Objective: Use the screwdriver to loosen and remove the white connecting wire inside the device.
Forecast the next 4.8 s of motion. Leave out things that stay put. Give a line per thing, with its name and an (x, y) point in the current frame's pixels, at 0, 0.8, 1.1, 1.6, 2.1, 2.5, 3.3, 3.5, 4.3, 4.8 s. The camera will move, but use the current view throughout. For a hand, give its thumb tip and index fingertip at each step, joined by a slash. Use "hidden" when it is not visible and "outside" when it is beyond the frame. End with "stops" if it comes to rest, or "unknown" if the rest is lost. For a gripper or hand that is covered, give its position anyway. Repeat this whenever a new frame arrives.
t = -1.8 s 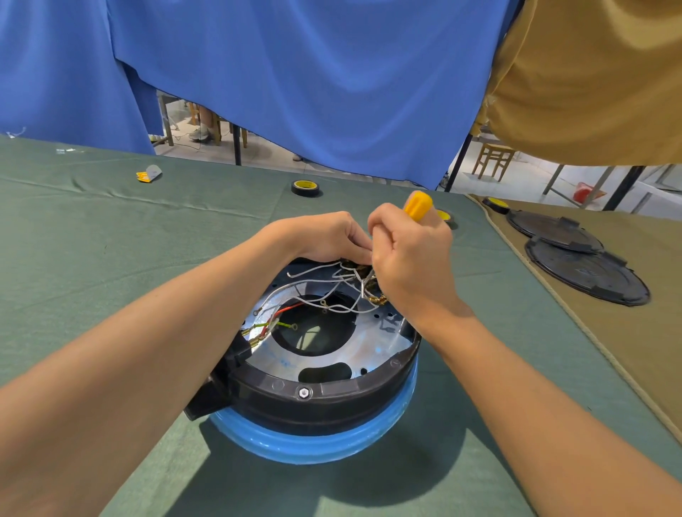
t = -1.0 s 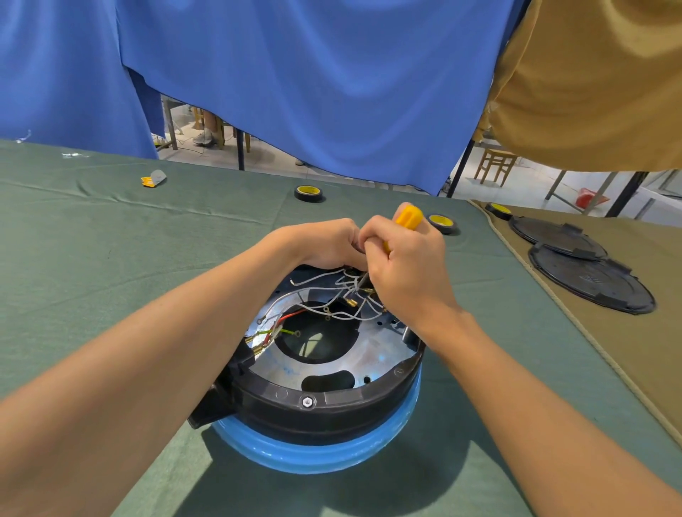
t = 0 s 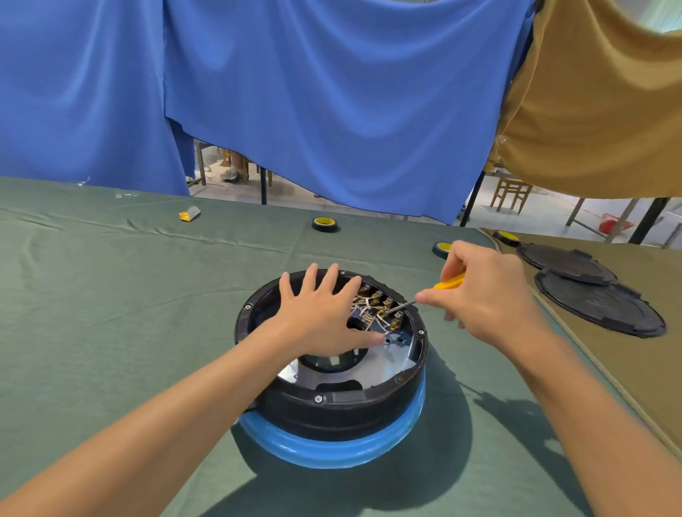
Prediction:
yellow-handled screwdriver: (437, 290) (425, 295) (414, 295) (412, 294) (411, 294) (400, 291) (421, 296) (422, 294) (409, 308) (420, 293)
left hand: (386, 334)/(359, 274) (384, 328)/(377, 269) (376, 305)/(386, 272) (375, 305)/(386, 273) (357, 286)/(382, 282) (380, 283)/(393, 290) stops
right hand: (410, 295)/(446, 282) (412, 282)/(409, 291) (407, 284)/(408, 298) (416, 286)/(417, 301) (414, 285)/(422, 301) (409, 285)/(429, 299) (422, 287)/(423, 302) (422, 285)/(430, 297) (415, 294)/(405, 300) (419, 285)/(410, 292)

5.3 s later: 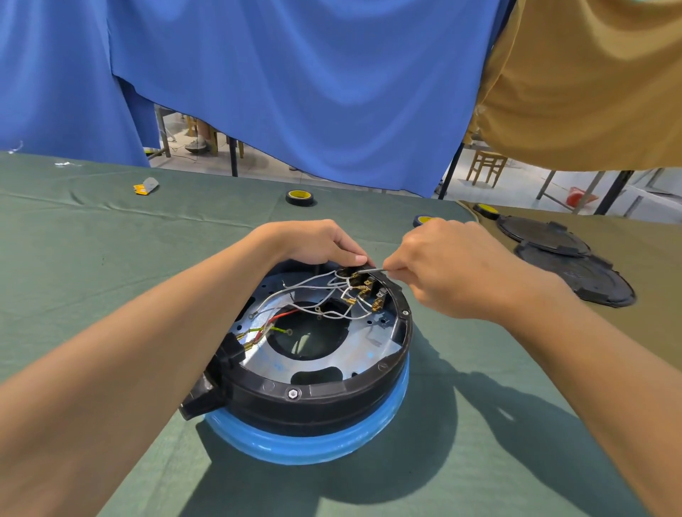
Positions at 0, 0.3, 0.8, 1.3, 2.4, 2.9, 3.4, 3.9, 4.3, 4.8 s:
yellow-handled screwdriver: (382, 270) (396, 285) (402, 260) (392, 263) (387, 272) (399, 273) (385, 278) (396, 270) (395, 271) (404, 275)
right hand: (400, 262)/(414, 279) (393, 269)/(386, 279) (397, 253)/(389, 259) (394, 256)/(387, 273) (396, 265)/(403, 275) (401, 264)/(414, 276) (394, 280)/(397, 292) (399, 265)/(402, 276) (404, 262)/(406, 275) (405, 269)/(396, 281)

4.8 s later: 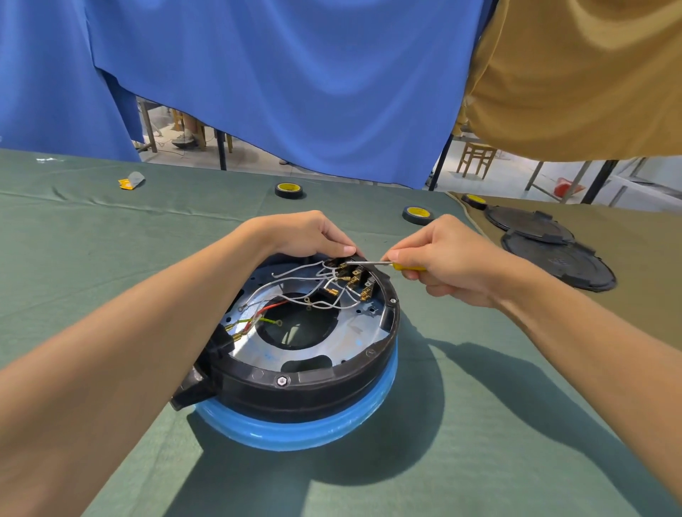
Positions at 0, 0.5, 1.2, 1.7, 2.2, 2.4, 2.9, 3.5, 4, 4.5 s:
yellow-handled screwdriver: (391, 263) (369, 269) (371, 274) (392, 272) (387, 271) (387, 275) (384, 280) (386, 279) (394, 265) (396, 263)
right hand: (392, 258)/(384, 270) (379, 275)/(383, 285) (381, 276)/(396, 301) (391, 265)/(380, 271) (392, 268)/(399, 280) (395, 275)/(395, 287) (391, 283)/(390, 292) (393, 280)/(387, 286) (397, 258)/(386, 267) (400, 256)/(388, 264)

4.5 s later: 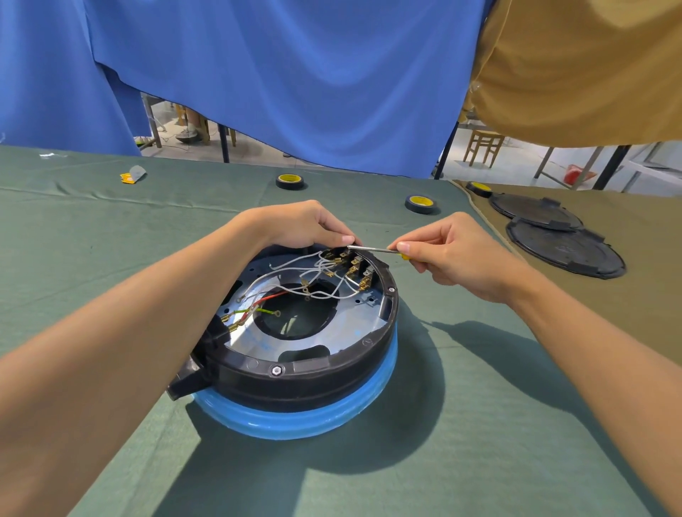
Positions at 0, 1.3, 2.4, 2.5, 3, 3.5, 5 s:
yellow-handled screwdriver: (395, 252) (372, 253) (357, 208) (362, 209) (368, 206) (337, 236) (494, 282)
round black and blue appliance: (294, 335) (296, 363) (342, 339) (341, 338) (345, 334) (341, 321) (332, 321)
white wire with brass terminals: (326, 269) (326, 269) (326, 269) (326, 269) (326, 269) (316, 265) (460, 288)
left hand: (351, 240)/(364, 248) (316, 244)/(338, 246) (316, 229)/(333, 229) (315, 228)/(334, 229) (314, 224)/(330, 227) (301, 222)/(316, 224) (392, 247)/(378, 227)
right hand: (400, 244)/(387, 253) (370, 247)/(361, 255) (347, 207)/(348, 217) (352, 211)/(352, 220) (367, 199)/(365, 221) (314, 261)/(319, 254) (473, 275)/(479, 277)

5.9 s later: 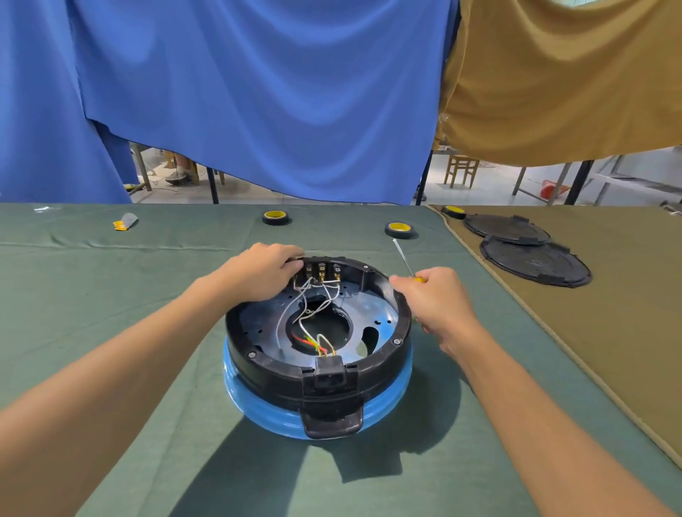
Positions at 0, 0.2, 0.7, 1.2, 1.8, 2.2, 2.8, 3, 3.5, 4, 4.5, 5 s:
yellow-handled screwdriver: (413, 274) (402, 269) (359, 247) (365, 266) (370, 277) (369, 276) (358, 263) (360, 264) (366, 267) (359, 259) (371, 273) (373, 286)
round black and blue appliance: (319, 343) (317, 343) (315, 340) (315, 342) (300, 365) stops
white wire with brass terminals: (318, 298) (318, 298) (318, 298) (318, 298) (318, 298) (318, 298) (318, 298) (318, 298) (318, 298) (318, 298) (318, 298) (297, 308)
left hand: (298, 259)/(303, 251) (275, 264)/(290, 255) (254, 266)/(268, 256) (294, 258)/(295, 258) (325, 260)/(333, 265) stops
right hand: (393, 279)/(411, 302) (387, 277)/(397, 295) (359, 245)/(360, 245) (355, 268)/(359, 267) (363, 277)/(367, 278) (359, 275)/(358, 276) (354, 260)/(349, 267) (354, 261)/(349, 268) (360, 269)/(353, 273) (355, 257)/(352, 263) (366, 276)/(357, 278) (365, 286)/(356, 290)

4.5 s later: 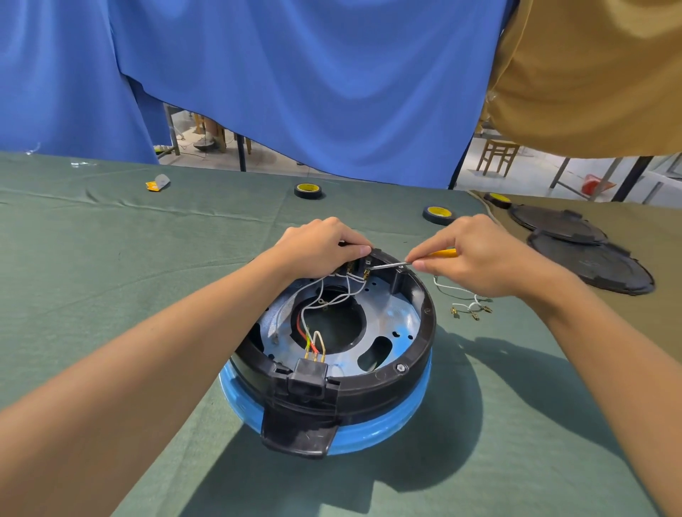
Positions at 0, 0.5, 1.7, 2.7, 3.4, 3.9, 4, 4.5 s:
yellow-handled screwdriver: (419, 259) (419, 273) (395, 254) (398, 240) (395, 245) (404, 249) (403, 253) (380, 246)
left hand: (369, 242)/(374, 243) (370, 242)/(375, 244) (348, 243)/(359, 244) (350, 244)/(358, 242) (348, 245)/(357, 243) (348, 244)/(357, 244) (349, 243)/(358, 244) (338, 238)/(349, 236)
right hand: (412, 262)/(402, 263) (411, 273)/(400, 276) (389, 253)/(380, 254) (391, 241)/(383, 247) (393, 241)/(384, 248) (398, 252)/(388, 255) (396, 254)/(386, 259) (365, 263)/(375, 261)

